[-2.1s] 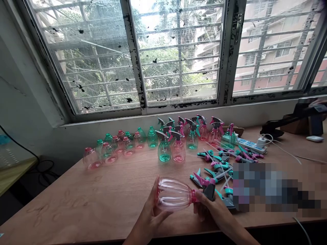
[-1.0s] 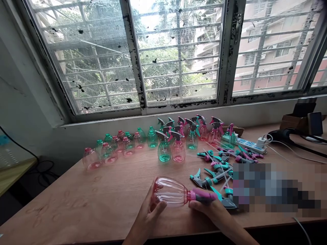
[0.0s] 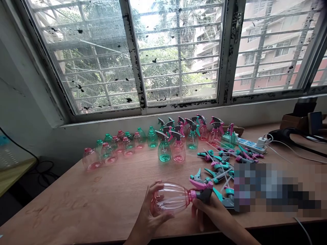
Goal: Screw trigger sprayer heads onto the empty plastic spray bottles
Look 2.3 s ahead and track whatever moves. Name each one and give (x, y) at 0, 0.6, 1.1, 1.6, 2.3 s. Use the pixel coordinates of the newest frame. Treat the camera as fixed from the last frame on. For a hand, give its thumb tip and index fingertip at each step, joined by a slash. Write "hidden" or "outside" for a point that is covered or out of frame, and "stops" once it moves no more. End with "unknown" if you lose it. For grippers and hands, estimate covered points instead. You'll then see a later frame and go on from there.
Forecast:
pink spray bottle with pink and grey trigger head: (175, 198) (184, 190) (201, 152) (206, 147) (211, 137)
left hand: (173, 214)/(164, 187) (177, 220)/(165, 183) (176, 219)/(170, 186) (176, 220)/(171, 189) (176, 221)/(172, 190)
right hand: (193, 198)/(185, 190) (202, 181)/(204, 189) (203, 148)/(203, 143) (212, 142)/(216, 147) (210, 129)/(211, 129)

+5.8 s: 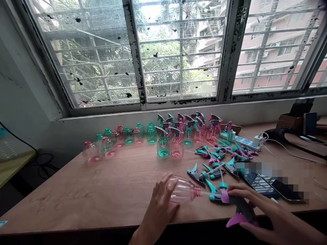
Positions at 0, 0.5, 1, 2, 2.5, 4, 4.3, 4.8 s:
clear pink plastic bottle: (181, 191) (177, 184) (180, 186) (181, 188) (183, 187) (184, 193) (183, 191) (183, 194)
pink and grey trigger sprayer head: (240, 206) (206, 185) (211, 192) (212, 194) (214, 192) (215, 193) stops
left hand: (173, 199)/(178, 180) (176, 195)/(166, 171) (179, 200)/(169, 173) (179, 204)/(169, 172) (176, 203)/(168, 172) (179, 209)/(168, 175) (181, 212)/(169, 175) (180, 215)/(170, 177)
right hand: (236, 220)/(222, 194) (206, 191)/(202, 172) (203, 196)/(199, 186) (202, 196)/(201, 189) (204, 194)/(201, 187) (204, 194)/(202, 190) stops

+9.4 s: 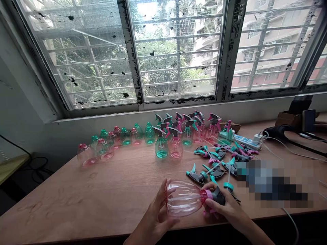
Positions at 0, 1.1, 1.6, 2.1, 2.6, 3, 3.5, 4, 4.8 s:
left hand: (176, 220)/(164, 181) (179, 228)/(165, 180) (178, 223)/(165, 179) (177, 223)/(165, 180) (176, 221)/(167, 181) (178, 220)/(166, 180) (175, 218)/(166, 181) (175, 217)/(167, 180) (178, 219)/(168, 180)

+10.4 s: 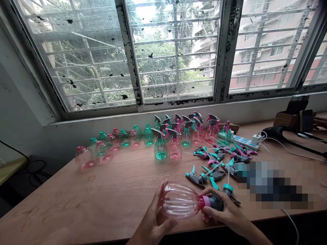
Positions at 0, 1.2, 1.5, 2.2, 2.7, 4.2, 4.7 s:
right hand: (202, 208)/(201, 199) (203, 200)/(201, 193) (204, 200)/(201, 193) (203, 201)/(201, 194) (203, 199)/(202, 192) (204, 201)/(202, 194) (204, 202)/(202, 194)

